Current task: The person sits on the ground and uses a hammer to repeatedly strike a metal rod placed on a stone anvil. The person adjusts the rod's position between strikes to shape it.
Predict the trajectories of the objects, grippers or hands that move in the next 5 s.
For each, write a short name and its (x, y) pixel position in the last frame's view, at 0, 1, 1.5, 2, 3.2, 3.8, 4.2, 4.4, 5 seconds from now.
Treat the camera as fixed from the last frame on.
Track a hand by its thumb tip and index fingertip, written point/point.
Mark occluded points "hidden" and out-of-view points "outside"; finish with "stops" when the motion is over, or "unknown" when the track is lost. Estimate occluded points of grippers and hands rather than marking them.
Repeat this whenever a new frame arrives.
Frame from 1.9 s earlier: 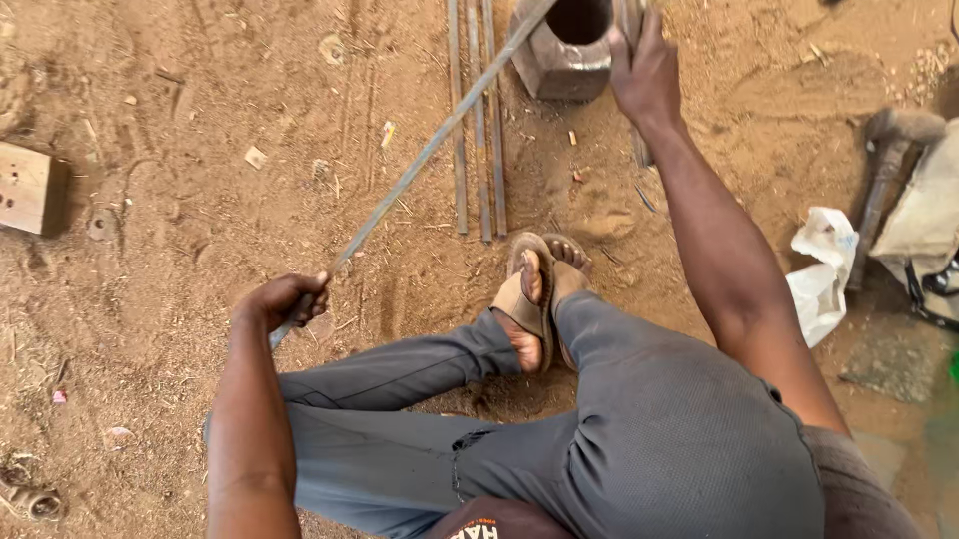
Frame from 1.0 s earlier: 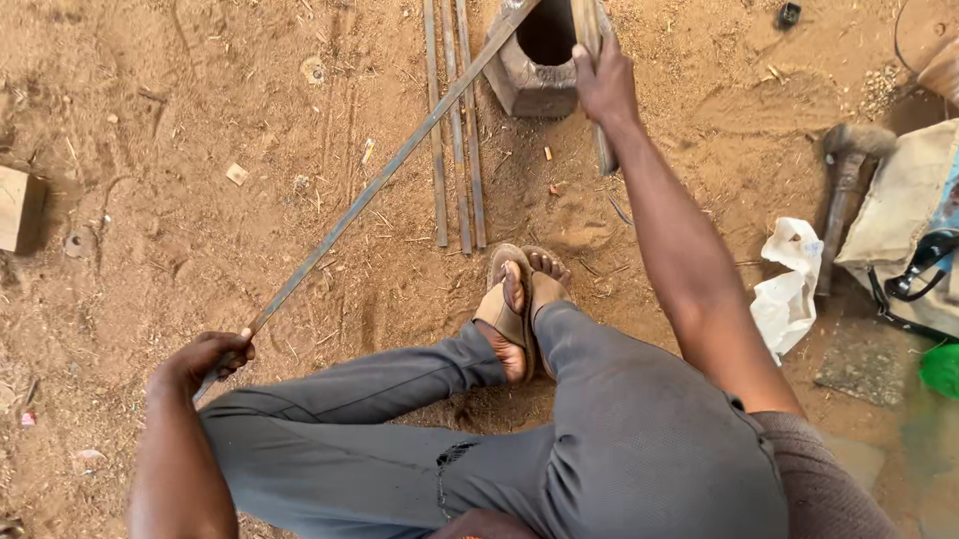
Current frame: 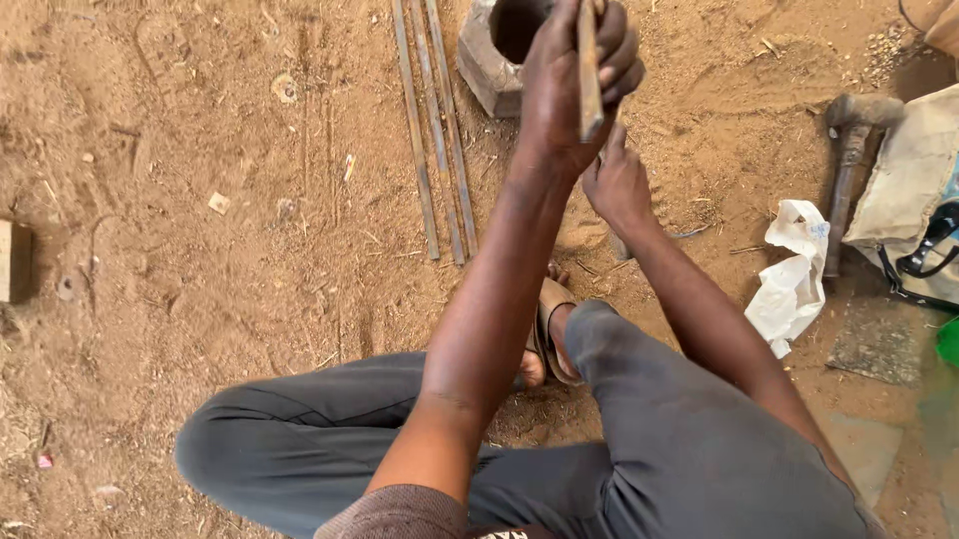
long flat metal bar: (587, 52) (620, 46) (518, 75) (503, 95) (541, 62) (586, 31) (509, 78) stops
hammer with light wooden handle: (602, 138) (544, 12) (590, 85) (561, 47) (585, 82) (587, 123) (583, 81) (569, 66) (540, 48)
left hand: outside/(600, 23) outside/(621, 5) (512, 143)/(519, 148) (495, 202)/(497, 207) (530, 65)/(557, 84) outside (509, 154)/(516, 156) (500, 160)/(506, 165) (507, 159)/(514, 161)
right hand: (587, 156)/(619, 127) (580, 135)/(605, 127) (592, 133)/(603, 125) (550, 71)/(564, 54) (585, 125)/(597, 113) (581, 135)/(597, 113) (581, 115)/(587, 117) (561, 99)/(570, 95) (545, 72)/(554, 62)

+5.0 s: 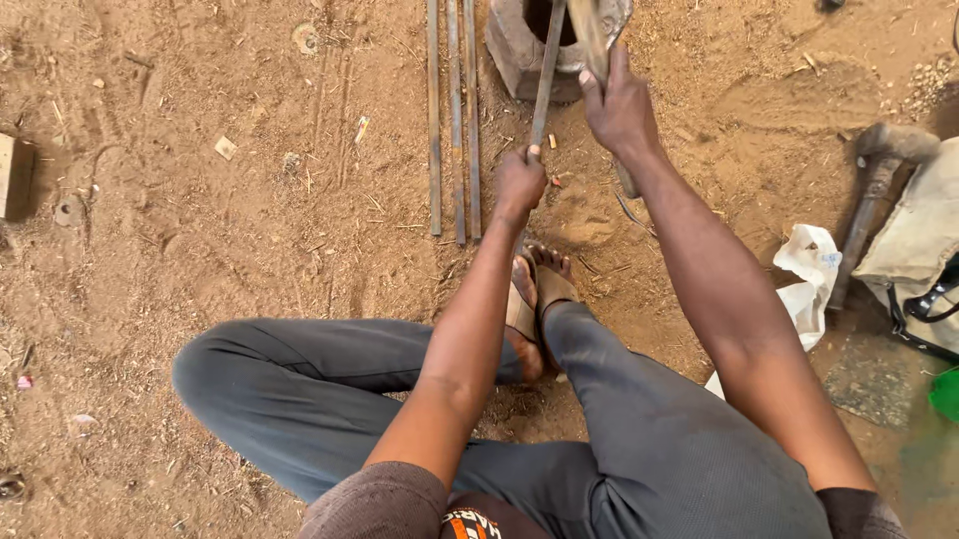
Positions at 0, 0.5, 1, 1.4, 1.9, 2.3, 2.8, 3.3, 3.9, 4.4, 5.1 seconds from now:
long flat metal bar: (547, 72) (563, 72) (649, 32) (648, 35) (554, 77) (552, 84) (527, 95) (465, 115) (442, 137) (442, 128) (421, 135)
hammer with light wooden handle: (593, 45) (638, 85) (630, 154) (636, 116) (650, 69) (615, 29) (622, 13) (637, 10) (670, 3) outside outside
left hand: (538, 155)/(545, 158) (550, 156)/(567, 167) outside/(669, 9) outside/(670, 7) (540, 175)/(548, 189) (525, 208)/(532, 221) (469, 246)/(472, 258) (331, 285)/(333, 301) (264, 344)/(277, 354) (258, 356)/(273, 361) (234, 346)/(246, 354)
right hand: (594, 71)/(605, 61) (624, 122)/(638, 120) (616, 139)/(648, 119) (625, 135)/(643, 122) (632, 94)/(639, 96) (609, 47)/(616, 49) (611, 26)/(623, 23) (625, 22)/(647, 3) (650, 15)/(669, 7) outside (642, 8)/outside

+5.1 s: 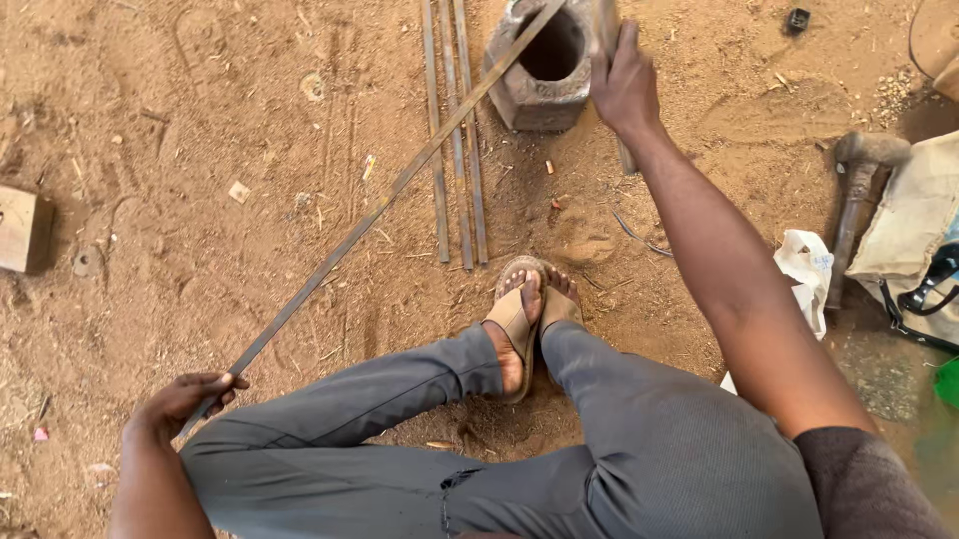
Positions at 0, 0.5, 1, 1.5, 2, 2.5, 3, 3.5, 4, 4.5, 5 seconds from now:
long flat metal bar: (412, 169) (413, 163) (407, 171) (411, 167) (396, 30) (503, 60) (598, 48) (652, 59) (643, 57) (670, 37) (663, 45)
hammer with light wooden handle: (607, 30) (607, 23) (635, 44) (631, 70) (671, 141) (659, 163) (662, 164) (623, 224) (623, 235) stops
left hand: (232, 377)/(244, 385) (232, 376)/(240, 384) (236, 360)/(229, 377) (240, 354)/(241, 363) (306, 112)/(308, 130) (382, 229)/(389, 229) (567, 129)/(585, 147) (648, 0)/(665, 41) (641, 8)/(654, 42) outside/(657, 28) outside/(677, 23)
right hand: (603, 45)/(617, 35) (603, 28)/(617, 12) (628, 11)/(620, 37) (634, 67)/(619, 74) (665, 164)/(674, 169) (680, 186)/(694, 187) (660, 198)/(681, 191) (606, 242)/(618, 241) (612, 246)/(623, 249) (603, 253)/(611, 258) (600, 254)/(607, 259)

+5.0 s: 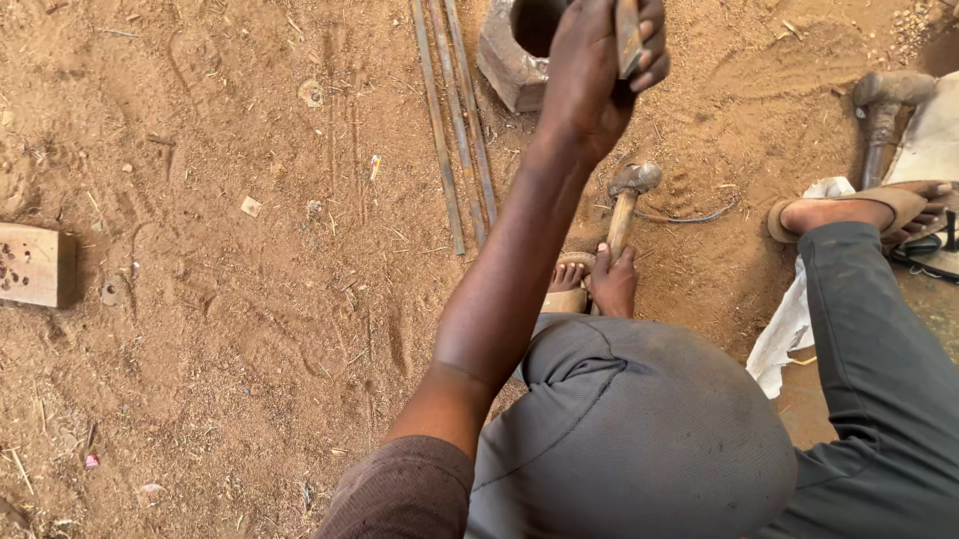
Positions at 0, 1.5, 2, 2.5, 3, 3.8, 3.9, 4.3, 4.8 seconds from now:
long flat metal bar: (626, 36) (538, 76) (529, 87) (536, 92) (536, 68) outside (586, 6) (529, 73) (533, 84)
hammer with light wooden handle: (620, 225) (617, 220) (594, 80) (581, 63) (595, 89) (591, 122) (587, 111) (592, 81) (584, 47)
left hand: outside/(637, 11) (527, 116)/(541, 130) (513, 171)/(519, 189) (515, 177)/(518, 189) (525, 143)/(535, 157) outside outside (518, 151)/(525, 159) (518, 170)/(521, 179)
right hand: (602, 242)/(610, 245) (600, 243)/(608, 247) (579, 107)/(581, 100) (570, 84)/(574, 75) (585, 115)/(591, 120) (577, 131)/(588, 128) (576, 131)/(587, 129) (586, 110)/(590, 122) (578, 53)/(597, 49)

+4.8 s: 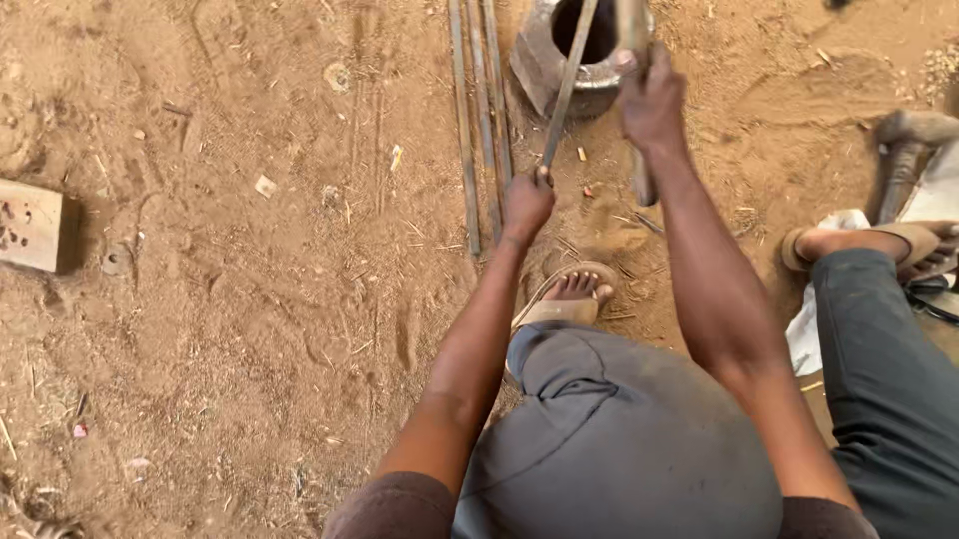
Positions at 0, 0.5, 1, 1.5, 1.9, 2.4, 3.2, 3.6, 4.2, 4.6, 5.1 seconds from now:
long flat metal bar: (569, 78) (564, 71) (554, 102) (531, 136) (519, 169) (515, 172) (609, 100) (639, 99) (605, 95) (561, 91) (560, 84)
hammer with light wooden handle: (634, 45) (622, 46) (635, 27) (622, 12) (616, 4) (656, 14) (632, 190) (626, 194) (619, 196) (640, 123) (636, 47)
left hand: (544, 166)/(547, 176) (538, 170)/(536, 169) (501, 260)/(492, 236) (442, 358)/(442, 350) (419, 416)/(417, 411) (401, 438)/(399, 439) (585, 122)/(627, 143) (596, 72)/(672, 89) (604, 151)/(614, 173) (536, 209)/(542, 224) (523, 217)/(522, 221)
right hand: (627, 50)/(646, 48) (621, 60)/(628, 62) (633, 38)/(633, 52) (617, 33)/(622, 40) (611, 21)/(616, 23) (645, 22)/(645, 35) (620, 217)/(639, 211) (613, 222)/(627, 225) (614, 221)/(619, 230) (624, 160)/(623, 164) (627, 56)/(625, 62)

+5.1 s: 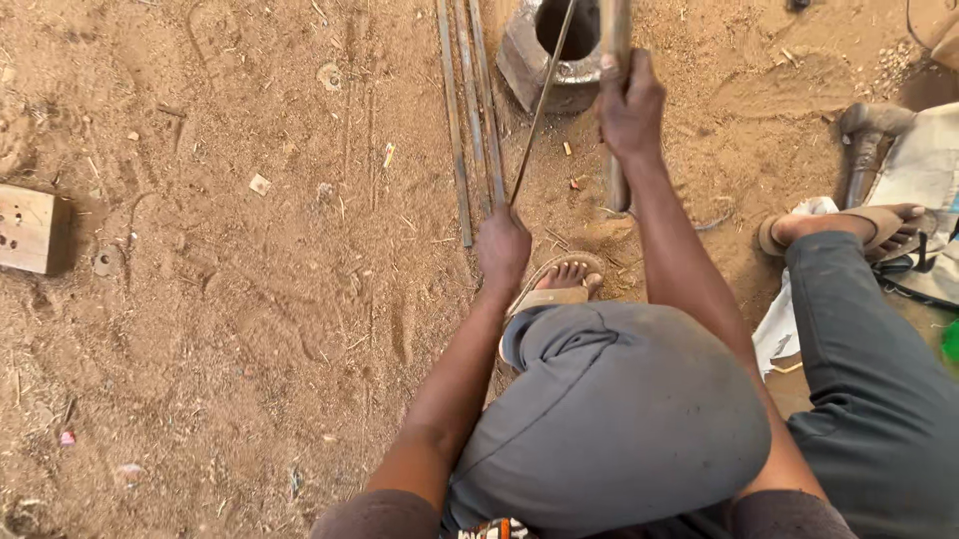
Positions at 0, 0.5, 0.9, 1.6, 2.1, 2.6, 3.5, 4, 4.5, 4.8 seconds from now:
long flat metal bar: (545, 90) (540, 106) (533, 127) (628, 72) (630, 66) (551, 94) (523, 136) (569, 93) (656, 44) (658, 45)
hammer with light wooden handle: (616, 52) (637, 36) (616, 34) (612, 185) (607, 193) (610, 173) (608, 40) (618, 194) stops
left hand: (512, 214)/(511, 218) (490, 252)/(481, 224) (458, 317)/(456, 313) (602, 61)/(655, 54) (618, 31)/(659, 29) (526, 212)/(531, 228) (474, 306)/(477, 327) (544, 165)/(580, 180) (632, 25)/(690, 7) (641, 24)/(682, 17)
right hand: (608, 59)/(606, 67) (622, 31)/(626, 41) (609, 47)/(610, 53) (603, 207)/(612, 212) (598, 213)/(604, 218) (604, 195)/(603, 201) (606, 42)/(603, 51) (610, 210)/(615, 214) (603, 215)/(611, 218) (602, 217)/(609, 222)

